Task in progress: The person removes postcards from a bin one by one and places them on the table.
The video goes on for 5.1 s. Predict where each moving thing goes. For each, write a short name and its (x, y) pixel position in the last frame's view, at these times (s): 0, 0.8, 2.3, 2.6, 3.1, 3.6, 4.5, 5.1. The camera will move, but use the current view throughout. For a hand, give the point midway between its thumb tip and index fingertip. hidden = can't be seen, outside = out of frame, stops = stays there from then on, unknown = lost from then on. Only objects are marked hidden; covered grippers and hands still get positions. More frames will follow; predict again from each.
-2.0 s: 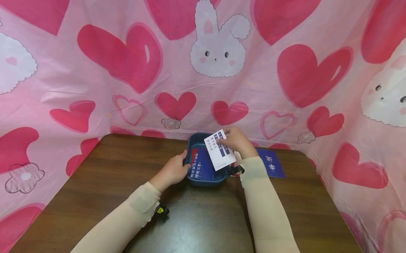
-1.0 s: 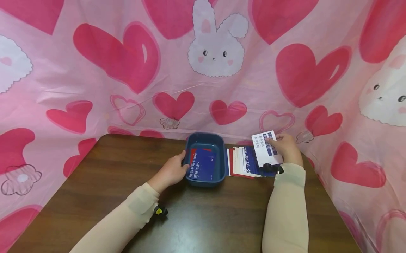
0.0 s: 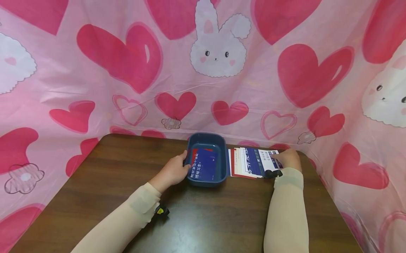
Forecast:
blue postcard with two lines of white Chinese text: (204, 165) (204, 165) (203, 167) (202, 163) (202, 158) (213, 148) (267, 145) (276, 157)
right hand: (278, 156) (268, 146) (205, 156) (202, 155) (206, 145) (217, 137) (274, 134) (283, 150)

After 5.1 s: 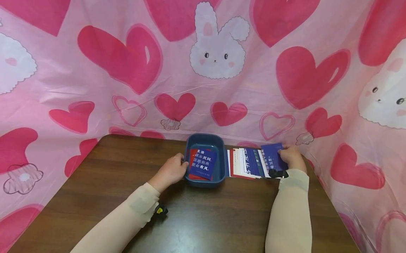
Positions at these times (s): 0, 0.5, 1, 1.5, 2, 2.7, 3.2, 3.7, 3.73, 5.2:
blue postcard with four lines of white Chinese text: (203, 163) (203, 163) (203, 163) (203, 163) (203, 163) (200, 163) (200, 164) (204, 163) (205, 162) (276, 152)

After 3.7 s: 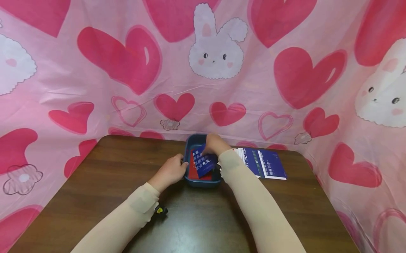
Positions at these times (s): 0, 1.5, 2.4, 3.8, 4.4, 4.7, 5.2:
blue postcard with four lines of white Chinese text: (204, 162) (274, 151) (275, 161) (277, 165) stops
red "Be Myself, Love Life" postcard: (196, 167) (196, 167) (196, 167) (196, 167) (202, 163) stops
right hand: (204, 150) (282, 142) (283, 158) (207, 144) (200, 156) (199, 160) (202, 155)

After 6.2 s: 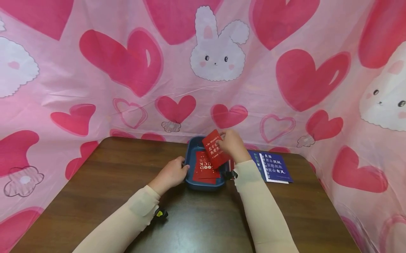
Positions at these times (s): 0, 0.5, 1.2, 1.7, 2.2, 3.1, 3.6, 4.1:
red "Be Myself, Love Life" postcard: (216, 148) (240, 141) (280, 150) (279, 161) (277, 163) (281, 167) stops
right hand: (217, 139) (243, 131) (288, 142) (287, 160) (287, 161) (213, 143) (205, 155) (202, 153)

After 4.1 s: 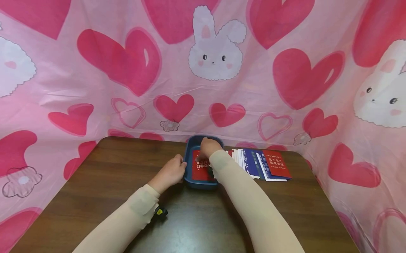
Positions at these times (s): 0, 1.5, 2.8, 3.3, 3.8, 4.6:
red "GOOD LUCK" postcard: (202, 164) (237, 143) hidden hidden hidden (277, 161)
right hand: (200, 152) (243, 132) unknown

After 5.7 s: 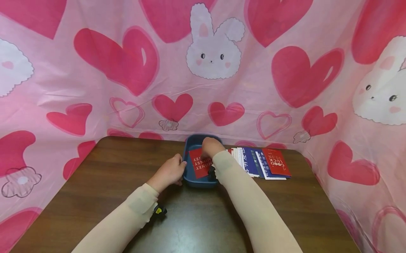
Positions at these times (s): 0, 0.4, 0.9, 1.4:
red "MONEY MONEY MONEY" postcard: (201, 163) (206, 155) (221, 142) (250, 137)
right hand: (203, 157) (208, 146) (225, 132) (254, 129)

